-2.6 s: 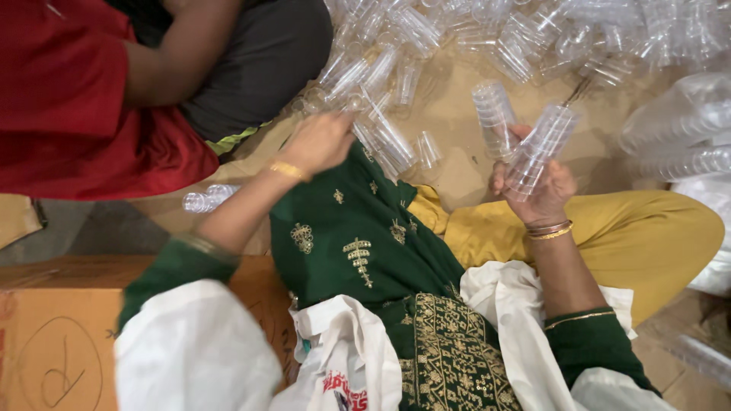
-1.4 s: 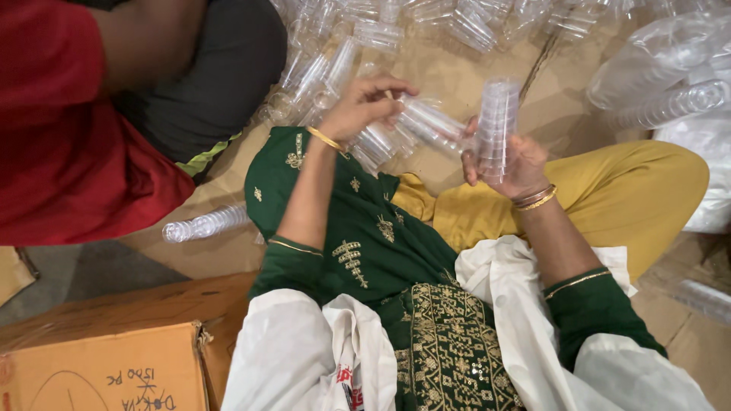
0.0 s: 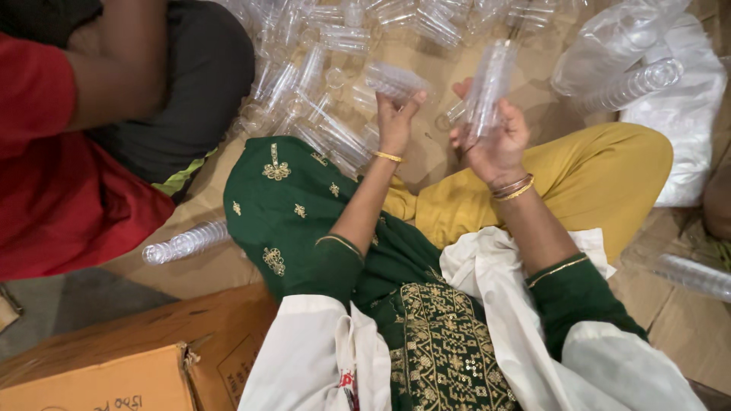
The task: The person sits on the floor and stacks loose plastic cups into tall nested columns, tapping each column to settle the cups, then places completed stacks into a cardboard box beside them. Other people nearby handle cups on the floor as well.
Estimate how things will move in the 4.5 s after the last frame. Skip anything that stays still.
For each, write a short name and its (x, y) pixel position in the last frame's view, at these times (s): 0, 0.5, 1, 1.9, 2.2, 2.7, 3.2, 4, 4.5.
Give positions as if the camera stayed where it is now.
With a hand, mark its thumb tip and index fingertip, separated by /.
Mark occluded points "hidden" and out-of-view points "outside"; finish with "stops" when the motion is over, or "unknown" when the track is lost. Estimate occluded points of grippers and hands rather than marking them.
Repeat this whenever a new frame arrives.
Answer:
tall stack of clear plastic cups: (489, 89) (489, 95) (461, 125) (474, 129) (477, 130) (472, 137) (469, 147) (464, 121) (515, 90)
medium stack of clear plastic cups: (395, 83) (430, 118) stops
short stack of clear plastic cups: hidden (366, 98) (351, 82) (252, 248) (265, 237) (295, 212) (350, 165) (204, 156) (233, 156)
left hand: (428, 88)/(403, 67) (414, 123)/(404, 79) (380, 94)/(330, 63) (266, 259)/(253, 238) (255, 249)/(250, 234) (249, 255)/(238, 246) (377, 182)/(347, 140) (223, 169)/(194, 165) (364, 111)/(368, 84)
right hand: (511, 100)/(468, 82) (520, 97)/(465, 87) (483, 132)/(443, 123) (499, 128)/(451, 127) (503, 131)/(453, 127) (497, 141)/(447, 134) (499, 145)/(446, 149) (495, 120)/(440, 108) (549, 95)/(497, 78)

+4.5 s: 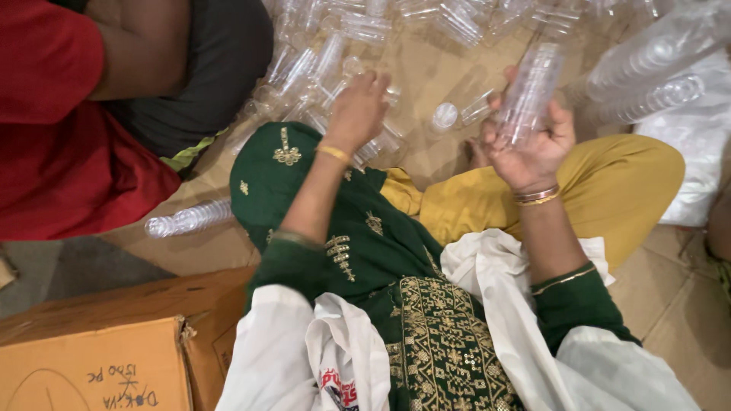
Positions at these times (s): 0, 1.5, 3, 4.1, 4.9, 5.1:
tall stack of clear plastic cups: (529, 94) (447, 101) (543, 94) (425, 109) (421, 107) (481, 108)
left hand: (375, 103)/(382, 76) (419, 124)/(405, 69) (457, 128)/(443, 89) (418, 125)/(421, 76) (398, 111)/(385, 64) (376, 91)/(355, 46)
right hand: (561, 102)/(512, 80) (476, 135)/(529, 88) (569, 106)/(521, 86) (440, 152)/(468, 104) (446, 146)/(468, 105) (488, 132)/(484, 92)

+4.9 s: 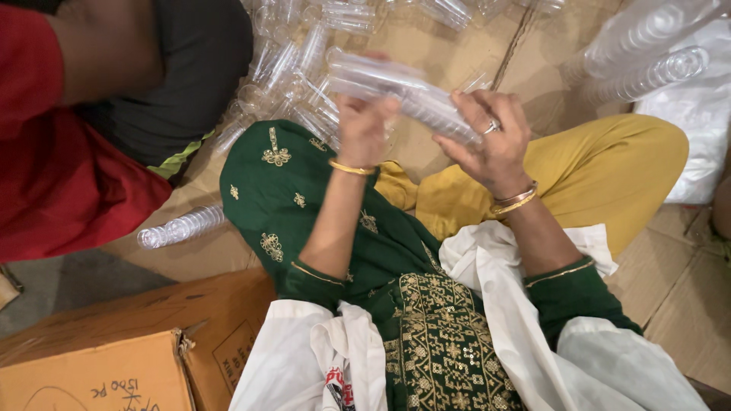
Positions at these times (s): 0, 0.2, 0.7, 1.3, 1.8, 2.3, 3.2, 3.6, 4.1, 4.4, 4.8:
tall stack of clear plastic cups: (411, 98) (473, 95) (467, 96) (434, 111) (481, 92) (480, 87) (477, 89) (482, 86) (470, 93) (463, 91) (420, 97)
short stack of clear plastic cups: (230, 136) (230, 136) (230, 136) (230, 136) (230, 136) (230, 136) (190, 134) (174, 171) (191, 173) (201, 174) (201, 174)
left hand: (387, 104)/(371, 55) (363, 85)/(338, 39) (392, 90)/(365, 43) (436, 146)/(421, 81) (295, 123)/(279, 91) (200, 143)/(194, 142) (209, 146)/(180, 137) (185, 161)/(148, 165) (207, 118)/(178, 115) (343, 70)/(339, 33) (341, 60)/(343, 35)
right hand: (440, 138)/(459, 94) (482, 121)/(476, 79) (485, 117)/(460, 94) (469, 138)/(447, 108) (501, 122)/(455, 101) (502, 118)/(458, 102) (500, 119)/(459, 105) (505, 115)/(464, 103) (495, 121)/(459, 100) (489, 118)/(460, 100) (438, 129)/(446, 92)

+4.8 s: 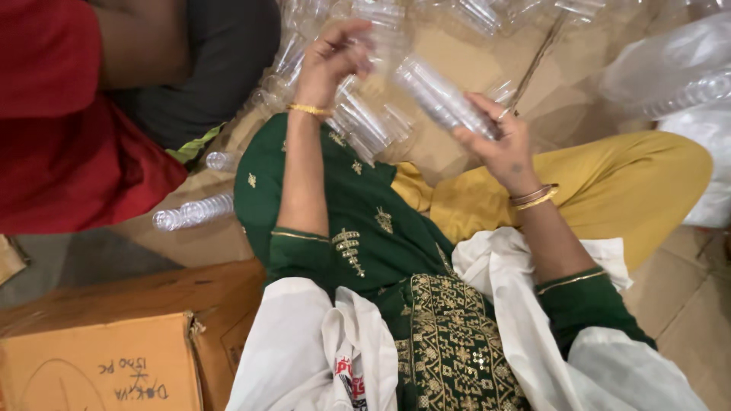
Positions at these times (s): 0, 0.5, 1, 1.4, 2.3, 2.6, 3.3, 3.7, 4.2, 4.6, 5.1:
tall stack of clear plastic cups: (445, 100) (432, 105) (419, 103) (414, 104) (420, 106) (430, 109) (416, 102) (561, 70) (535, 75) (478, 73) (426, 119)
left hand: (369, 58)/(374, 33) (407, 104)/(400, 61) (399, 110)/(393, 60) (391, 110)/(383, 59) (396, 101)/(409, 74) (410, 103)/(424, 81) (378, 80)/(381, 62) (441, 145)/(440, 123) (461, 141)/(448, 129) (428, 128)/(415, 98) (419, 117)/(415, 89)
right hand: (461, 134)/(472, 97) (447, 144)/(473, 108) (475, 136)/(462, 107) (503, 148)/(467, 104) (466, 157)/(464, 113) (447, 158)/(462, 117) (446, 151)/(455, 106) (548, 119)/(576, 79) (527, 121)/(522, 86) (463, 136)/(505, 84) (442, 152)/(469, 112)

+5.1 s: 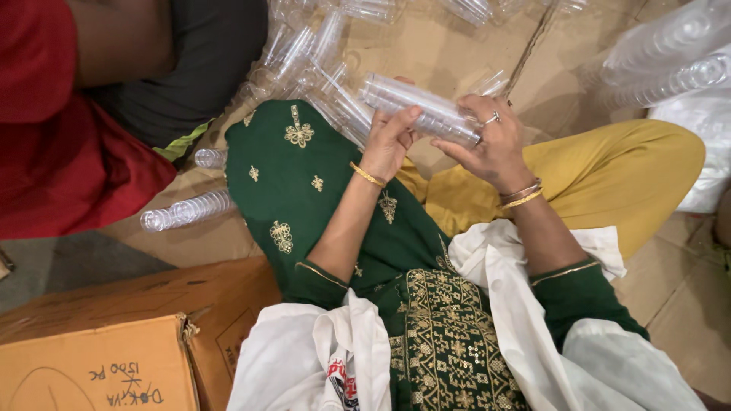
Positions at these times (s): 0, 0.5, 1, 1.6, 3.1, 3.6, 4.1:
tall stack of clear plastic cups: (420, 111) (406, 100) (399, 95) (397, 93) (405, 102) (412, 109) (485, 100)
left hand: (413, 108)/(409, 80) (383, 103)/(369, 66) (370, 102)/(353, 65) (368, 101)/(353, 65) (386, 105)/(380, 75) (408, 114)/(398, 82) (374, 101)/(363, 65)
right hand: (436, 144)/(463, 102) (465, 143)/(459, 97) (469, 135)/(477, 84) (470, 128)/(484, 81) (453, 143)/(459, 89) (433, 148)/(449, 98) (516, 92)/(468, 96)

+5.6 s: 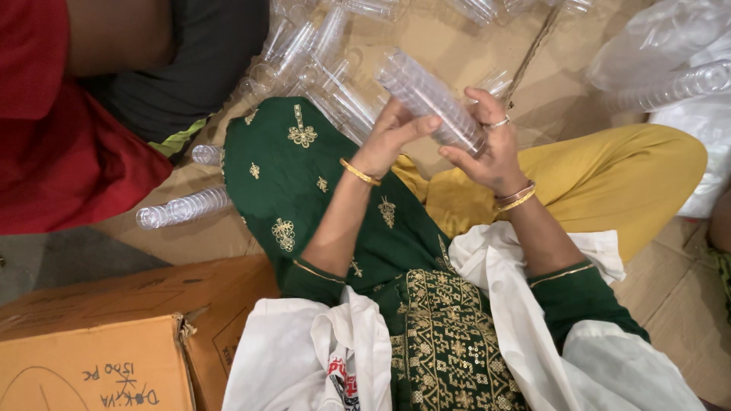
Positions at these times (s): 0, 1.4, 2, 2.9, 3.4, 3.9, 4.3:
tall stack of clear plastic cups: (432, 102) (420, 98) (417, 99) (486, 101) (518, 77) (544, 71) (532, 79)
left hand: (431, 118)/(432, 83) (406, 106)/(407, 63) (406, 102)/(413, 71) (367, 84)/(381, 60) (420, 124)/(416, 86) (451, 164)/(448, 119) (450, 161)/(444, 118)
right hand: (442, 150)/(468, 95) (439, 142)/(468, 101) (438, 139)/(462, 94) (524, 83)/(465, 102) (550, 82)/(500, 80) (563, 86)/(527, 61) (555, 88)/(523, 59)

